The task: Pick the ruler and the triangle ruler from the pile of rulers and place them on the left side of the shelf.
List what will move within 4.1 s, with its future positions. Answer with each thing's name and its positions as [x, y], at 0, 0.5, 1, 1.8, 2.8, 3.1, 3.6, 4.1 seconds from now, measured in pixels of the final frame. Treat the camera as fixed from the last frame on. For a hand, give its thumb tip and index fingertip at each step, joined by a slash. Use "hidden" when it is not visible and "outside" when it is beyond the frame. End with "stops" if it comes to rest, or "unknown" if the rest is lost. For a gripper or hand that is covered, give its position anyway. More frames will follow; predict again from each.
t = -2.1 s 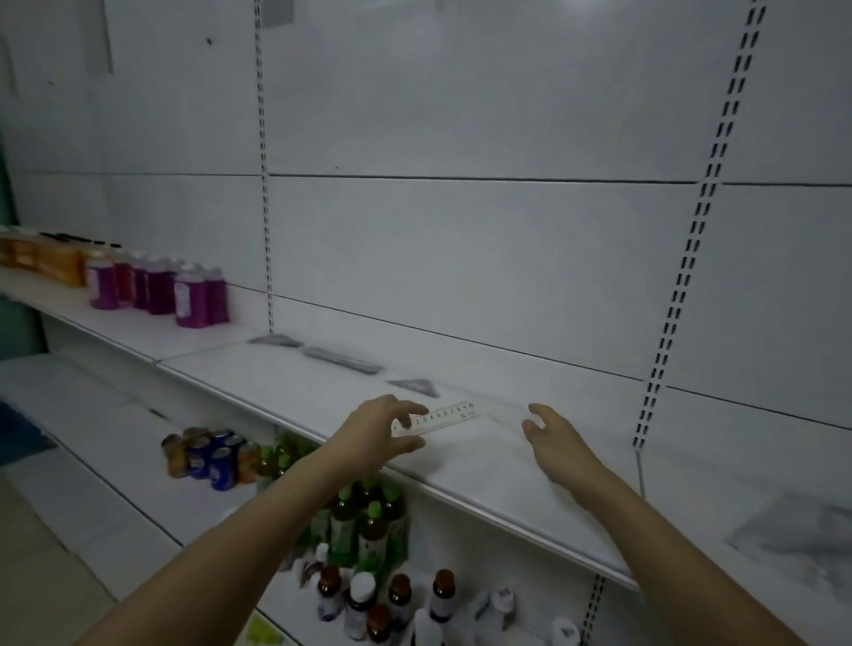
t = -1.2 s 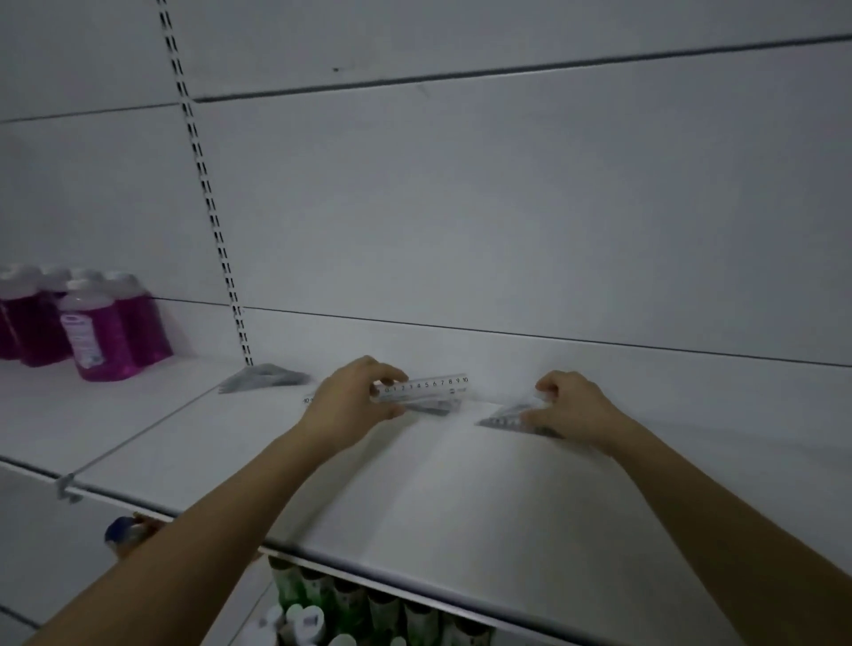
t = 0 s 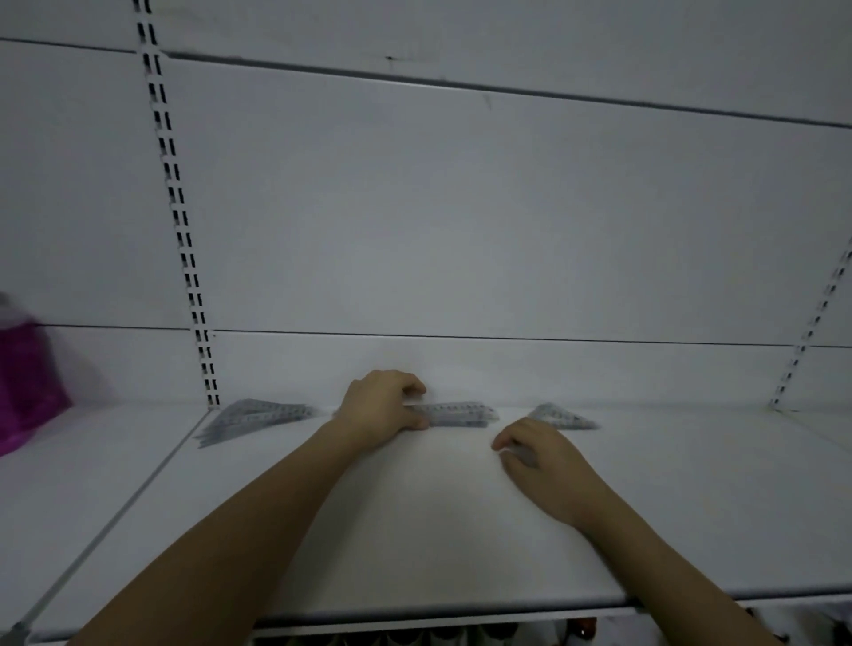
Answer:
left hand: [429, 421]/[422, 390] [509, 443]/[497, 423] outside outside outside outside outside outside
right hand: [505, 455]/[495, 450] [528, 454]/[524, 454] outside outside outside outside outside outside

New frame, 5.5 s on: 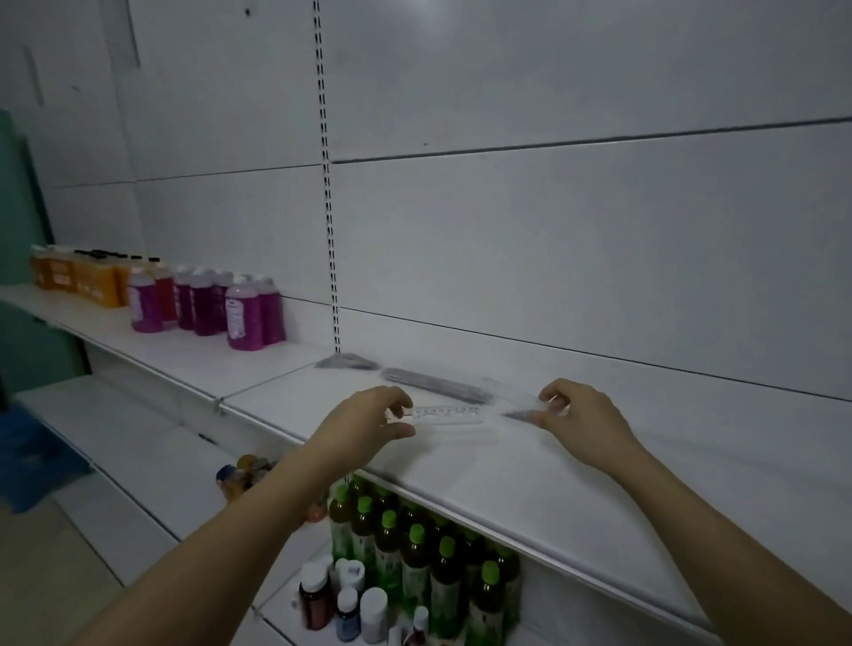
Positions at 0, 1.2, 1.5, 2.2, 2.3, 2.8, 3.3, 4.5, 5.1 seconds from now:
clear straight ruler: [434, 414] [436, 382] hidden hidden hidden hidden hidden hidden hidden
clear straight ruler: [524, 397] [475, 361] [428, 361] [411, 372] [408, 371] hidden hidden hidden hidden
left hand: [414, 425]/[412, 402] [426, 373]/[433, 362] [374, 372]/[383, 373] [363, 387]/[375, 382] [363, 385]/[374, 381] [453, 358]/[465, 356] outside outside outside
right hand: [524, 411]/[537, 402] [478, 366]/[488, 363] [432, 363]/[440, 359] [408, 375]/[425, 366] [409, 365]/[424, 360] [479, 375]/[490, 402] outside outside outside

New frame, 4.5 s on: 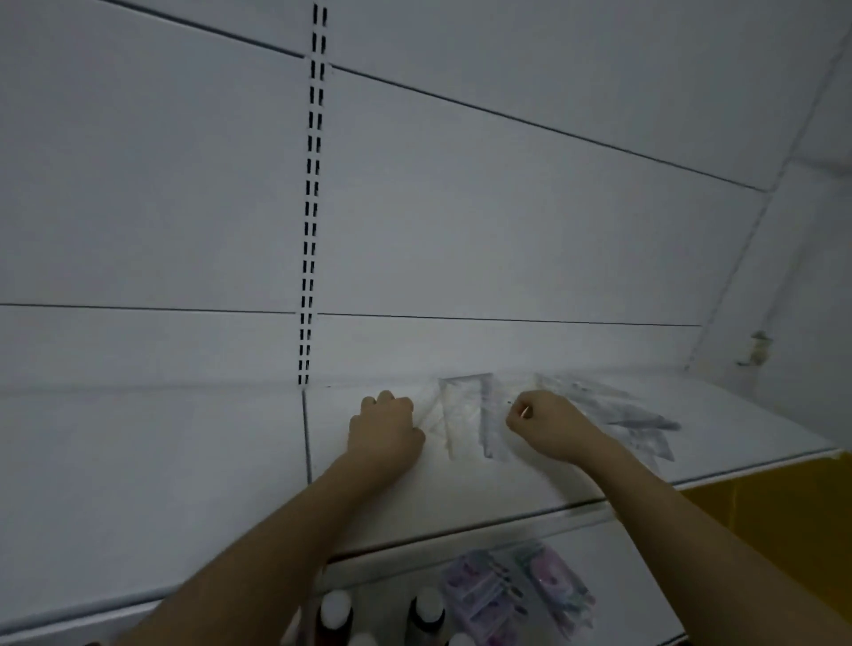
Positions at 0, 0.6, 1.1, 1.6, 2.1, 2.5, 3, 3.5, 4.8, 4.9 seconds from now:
clear stencil ruler: hidden [425, 383] [410, 346] [410, 364] [403, 352] [351, 359] outside outside outside outside
clear stencil ruler: hidden [473, 424] [473, 424] [474, 412] [472, 340] [437, 341] [40, 378] outside outside outside
left hand: [414, 427]/[408, 408] [395, 409]/[396, 403] [391, 361]/[408, 389] [406, 390]/[401, 395] [394, 370]/[402, 373] [350, 385]/[331, 388] outside outside outside outside
right hand: [510, 415]/[517, 428] [447, 383]/[449, 386] [447, 393]/[435, 401] [461, 415]/[457, 404] [467, 348]/[449, 341] [429, 358]/[416, 344] [75, 398]/[96, 372] outside outside outside

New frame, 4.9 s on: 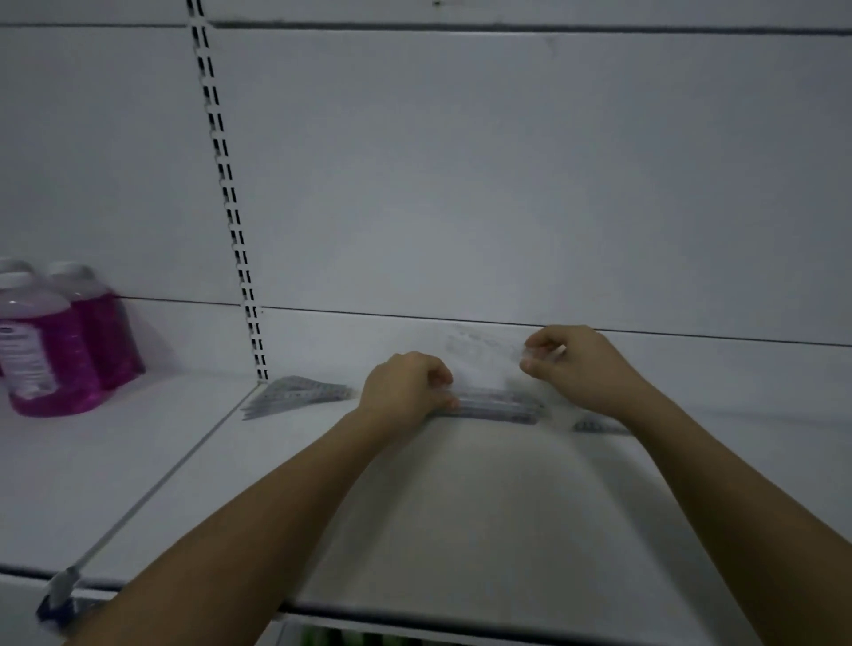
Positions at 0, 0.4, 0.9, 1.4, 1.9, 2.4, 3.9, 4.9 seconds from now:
clear stencil ruler: [498, 350] [494, 355] [435, 381] [421, 392] hidden hidden hidden hidden
left hand: [456, 399]/[448, 378] [455, 397]/[446, 372] [397, 454]/[398, 430] [395, 453]/[398, 434] [389, 454]/[396, 437] [841, 572]/[795, 540] outside outside
right hand: [522, 359]/[524, 349] [514, 362]/[518, 349] [455, 385]/[458, 370] [437, 405]/[439, 378] [490, 458]/[513, 479] outside outside outside

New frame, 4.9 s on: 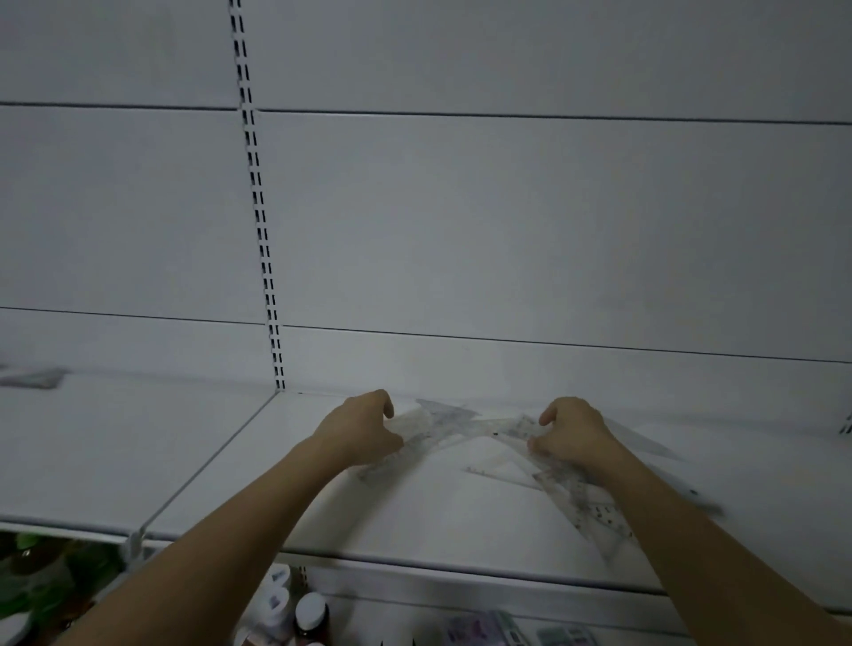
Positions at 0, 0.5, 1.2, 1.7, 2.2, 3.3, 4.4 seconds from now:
clear straight ruler: [406, 426] [380, 412] [329, 406] [64, 417] outside outside hidden
clear triangle ruler: [528, 432] [511, 389] [421, 407] [195, 418] outside outside outside
left hand: [396, 440]/[391, 413] [379, 435]/[373, 416] [323, 435]/[308, 412] [23, 447]/[26, 415] outside outside outside
right hand: [530, 442]/[548, 431] [541, 402]/[526, 391] [418, 427]/[429, 393] [188, 441]/[217, 394] outside outside outside

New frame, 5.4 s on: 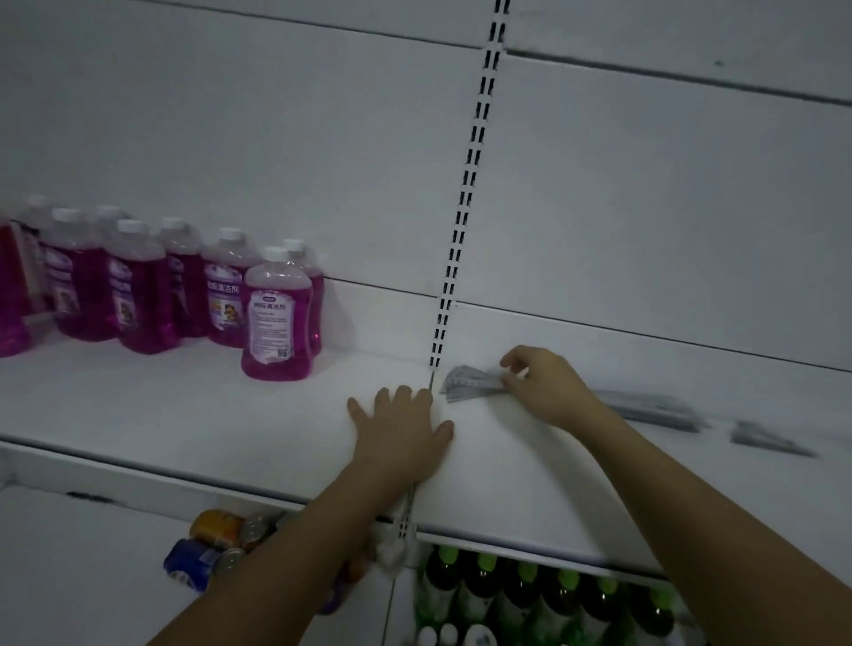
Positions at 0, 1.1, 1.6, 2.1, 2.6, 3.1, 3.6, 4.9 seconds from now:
left hand: [447, 419]/[425, 400] outside outside outside outside outside outside outside
right hand: [505, 371]/[502, 366] outside outside outside outside outside outside outside

